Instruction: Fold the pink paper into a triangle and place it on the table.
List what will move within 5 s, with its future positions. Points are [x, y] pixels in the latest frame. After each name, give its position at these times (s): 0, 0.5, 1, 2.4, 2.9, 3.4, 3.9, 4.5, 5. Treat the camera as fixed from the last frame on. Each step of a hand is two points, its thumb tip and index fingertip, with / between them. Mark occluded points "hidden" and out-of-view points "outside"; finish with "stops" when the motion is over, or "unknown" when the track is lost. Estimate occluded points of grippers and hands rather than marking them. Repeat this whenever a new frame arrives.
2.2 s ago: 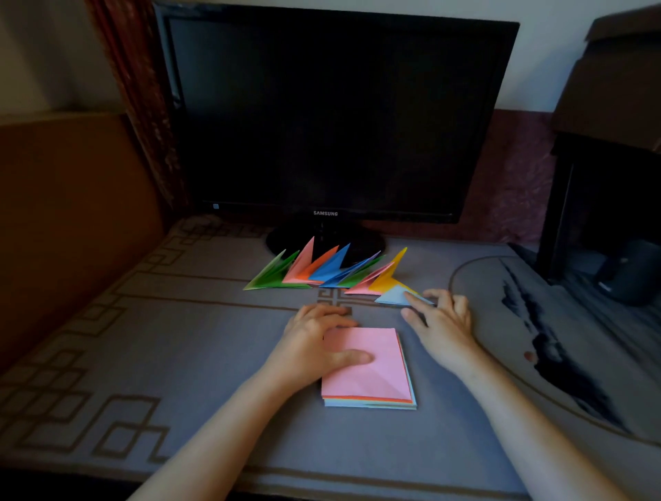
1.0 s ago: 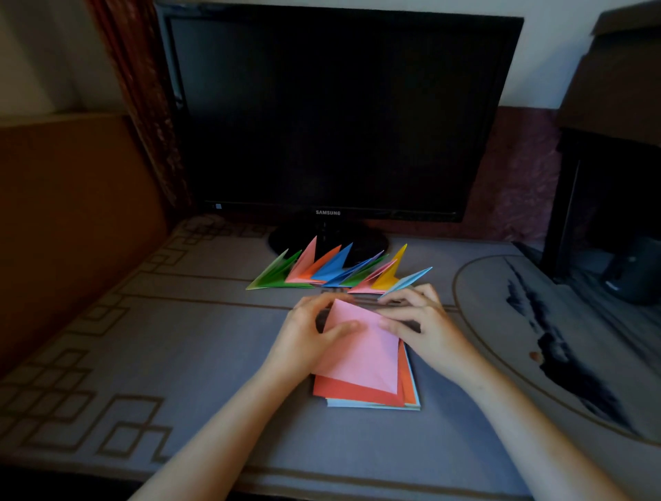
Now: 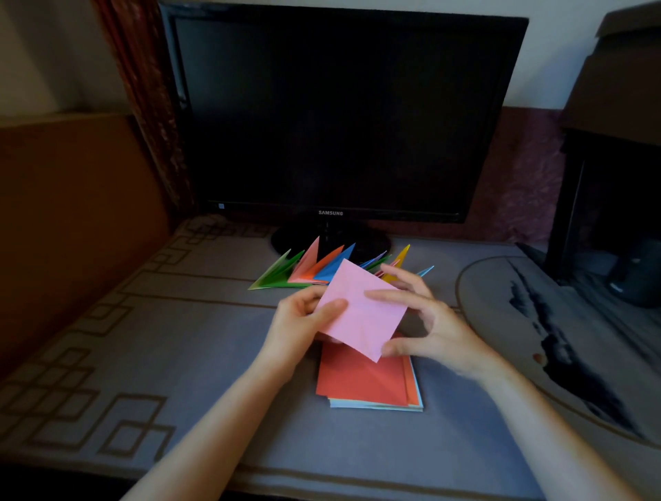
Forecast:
pink paper: [362, 310] [365, 301] [372, 307] [371, 294] [360, 288] [358, 302] [370, 295] [376, 297] [375, 298]
left hand: [343, 304]/[347, 295] [353, 302]/[363, 304] [366, 328]/[357, 316] [360, 313]/[339, 276] [345, 302]/[329, 282] [344, 300]/[340, 291] [354, 307]/[358, 303] [364, 318]/[358, 309] [357, 309]/[354, 301]
right hand: [375, 355]/[363, 296] [382, 320]/[376, 311] [372, 324]/[380, 299] [368, 317]/[374, 306] [368, 325]/[370, 279] [399, 317]/[371, 288] [375, 315]/[378, 311] [367, 320]/[383, 288] [371, 319]/[371, 287]

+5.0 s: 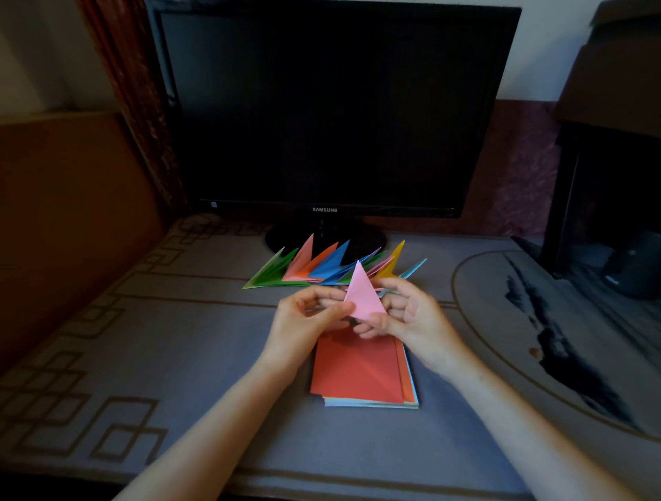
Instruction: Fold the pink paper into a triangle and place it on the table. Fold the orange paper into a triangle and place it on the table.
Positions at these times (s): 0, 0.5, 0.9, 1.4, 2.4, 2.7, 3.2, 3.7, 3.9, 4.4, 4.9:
pink paper: [362, 295] [364, 327] [369, 318] [367, 312] [408, 303] [432, 288] stops
red-orange paper: [357, 367] [357, 367] [357, 367] [357, 367] [357, 367] [356, 366] [353, 362] [356, 327] [356, 318] [353, 306] [362, 309]
left hand: [351, 307]/[348, 298] [355, 312]/[365, 303] [368, 325]/[361, 312] [360, 317]/[352, 311] [371, 358]/[361, 319] [372, 355]/[362, 318] [374, 358]/[361, 316] [350, 317]/[343, 291] [344, 310]/[343, 303] [343, 305]/[353, 312] [368, 333]/[357, 314]
right hand: [366, 317]/[365, 284] [360, 315]/[366, 298] [373, 307]/[379, 307] [383, 311]/[375, 301] [430, 299]/[429, 298] [441, 269]/[437, 267] [363, 338]/[369, 325] [378, 316]/[379, 313] [380, 297]/[376, 284] [370, 323]/[366, 313] [368, 320]/[376, 293]

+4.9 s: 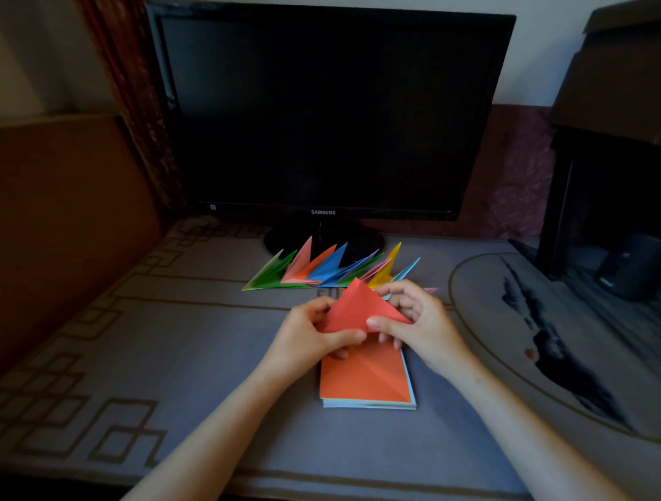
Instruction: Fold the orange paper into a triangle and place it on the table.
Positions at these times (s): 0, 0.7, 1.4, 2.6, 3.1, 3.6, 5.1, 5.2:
red-orange paper: [360, 311] [366, 300] [371, 292] [340, 287] [349, 307] [353, 293] [362, 317] [362, 315]
left hand: [367, 335]/[356, 316] [348, 317]/[335, 306] [319, 288]/[322, 273] [331, 297]/[311, 280] [343, 307]/[344, 303] [345, 298]/[355, 301] [363, 320]/[350, 294] [360, 321]/[353, 308]
right hand: [366, 321]/[374, 295] [375, 311]/[380, 301] [384, 302]/[389, 299] [378, 309]/[371, 287] [367, 318]/[362, 299] [371, 308]/[372, 309] [370, 306]/[375, 304] [372, 305]/[377, 302]

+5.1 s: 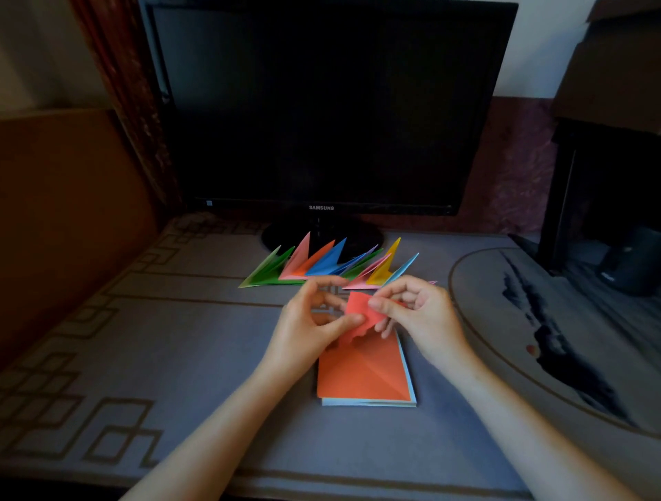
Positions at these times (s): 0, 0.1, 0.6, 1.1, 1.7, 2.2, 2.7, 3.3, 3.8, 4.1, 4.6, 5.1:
red-orange paper: [360, 314] [361, 312] [271, 289] [255, 299] stops
orange paper: [364, 369] [364, 369] [364, 369] [364, 369] [365, 353] [356, 315] [349, 298] [355, 299] [359, 305] [369, 294] [373, 289] [360, 289]
left hand: [362, 316]/[349, 290] [359, 318]/[351, 304] [257, 280]/[262, 272] [248, 273]/[244, 268] [353, 329]/[350, 304] [334, 308]/[334, 302] [325, 299]/[329, 294] [355, 314]/[348, 306] [356, 329]/[347, 310] [332, 309]/[323, 299] [316, 293]/[313, 284] [352, 313]/[341, 295]
right hand: [369, 303]/[374, 301] [371, 301]/[376, 298] [393, 294]/[379, 292] [357, 336]/[355, 319] [361, 334]/[364, 321] [374, 304]/[378, 298] [364, 358]/[350, 292] [372, 308]/[386, 283] [365, 317]/[372, 293] [378, 308]/[383, 293] [381, 301]/[387, 293] [367, 305]/[375, 299]

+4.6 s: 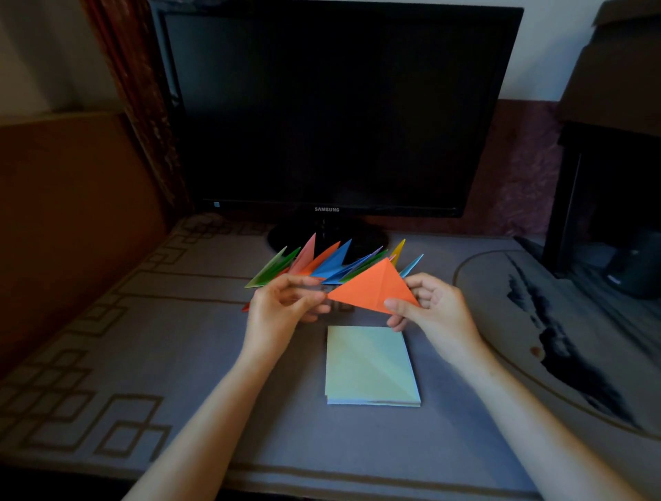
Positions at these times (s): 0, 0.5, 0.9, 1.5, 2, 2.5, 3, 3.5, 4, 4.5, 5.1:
orange paper: [378, 289] [366, 289] [346, 283] [352, 300] [359, 293] [354, 293] [366, 301] [364, 299] [365, 325] [359, 303] [349, 294]
left hand: [321, 293]/[319, 284] [357, 314]/[346, 295] [341, 295]/[332, 285] [341, 301]/[340, 283] [345, 293]/[359, 297] [354, 312]/[352, 302] [362, 321]/[361, 311] [348, 303]/[355, 296] [360, 309]/[356, 291] [349, 310]/[344, 298] [337, 309]/[338, 290]
right hand: [386, 301]/[392, 294] [372, 306]/[380, 300] [360, 321]/[368, 289] [378, 314]/[366, 293] [379, 303]/[377, 304] [371, 307]/[374, 304] [362, 323]/[368, 307] [364, 325]/[362, 290] [368, 312]/[371, 305] [378, 299]/[375, 293] [383, 292]/[378, 292]

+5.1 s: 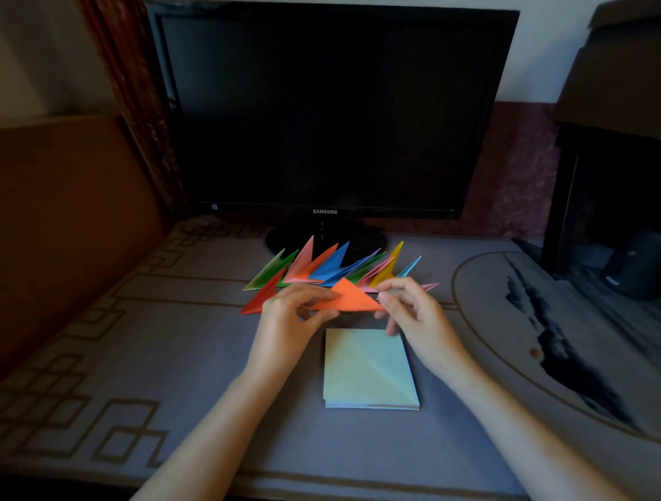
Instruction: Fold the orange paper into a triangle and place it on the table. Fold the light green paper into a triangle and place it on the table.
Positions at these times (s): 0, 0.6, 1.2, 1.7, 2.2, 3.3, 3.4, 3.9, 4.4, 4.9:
orange paper: [347, 297] [315, 303] [311, 285] [311, 285] [311, 285] hidden hidden hidden hidden hidden
light green paper: [370, 366] [370, 366] [371, 355] [357, 305] [352, 295] [365, 296] [366, 297] [371, 292] [361, 293] [343, 283]
left hand: [335, 312]/[336, 293] [311, 297]/[311, 289] [355, 318]/[355, 306] [333, 301]/[338, 295] [334, 302]/[342, 293] [347, 312]/[333, 305] [345, 310]/[331, 304] [323, 290]/[329, 279] [350, 311]/[325, 279] [335, 297]/[327, 286]
right hand: [381, 295]/[377, 294] [355, 344]/[359, 310] [367, 324]/[375, 321] [389, 285]/[376, 278] [372, 317]/[367, 309] [378, 308]/[381, 296] [379, 307]/[383, 296] [384, 303]/[389, 294] [363, 314]/[368, 301] [360, 322]/[365, 287]

